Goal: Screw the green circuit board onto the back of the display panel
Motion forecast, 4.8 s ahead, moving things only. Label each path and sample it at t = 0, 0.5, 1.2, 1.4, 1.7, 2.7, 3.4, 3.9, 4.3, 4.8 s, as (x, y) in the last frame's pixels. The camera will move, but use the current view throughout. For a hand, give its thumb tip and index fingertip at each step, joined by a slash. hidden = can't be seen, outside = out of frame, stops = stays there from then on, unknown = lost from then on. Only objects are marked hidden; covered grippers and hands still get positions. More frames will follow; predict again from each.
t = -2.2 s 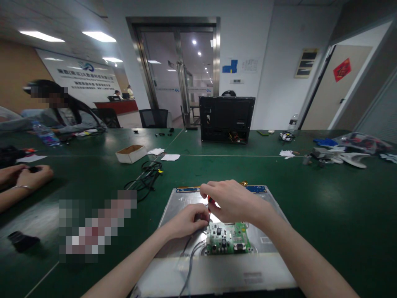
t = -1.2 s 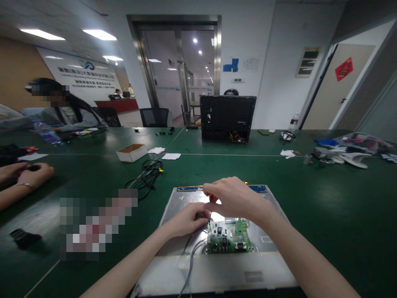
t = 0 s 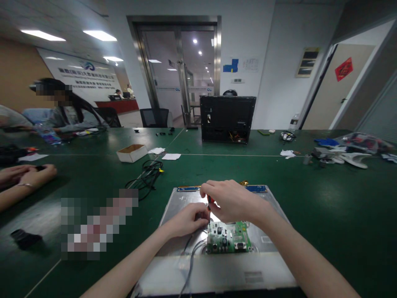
right hand: (211, 205)/(203, 199) (210, 205)/(206, 197) (209, 202)/(211, 199) (212, 205)/(210, 200) (212, 203)/(206, 197) (210, 202)/(208, 197) (212, 201)/(208, 196) (213, 205)/(208, 200) (208, 201)/(210, 197) (212, 205)/(205, 199)

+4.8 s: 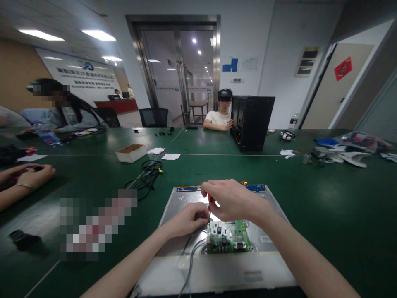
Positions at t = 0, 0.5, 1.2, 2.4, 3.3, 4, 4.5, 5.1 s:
right hand: (212, 204)/(205, 198) (209, 199)/(210, 195) (211, 203)/(203, 196) (212, 203)/(206, 197) (205, 198)/(208, 197) (212, 207)/(205, 199) (207, 202)/(209, 201) (211, 204)/(205, 198)

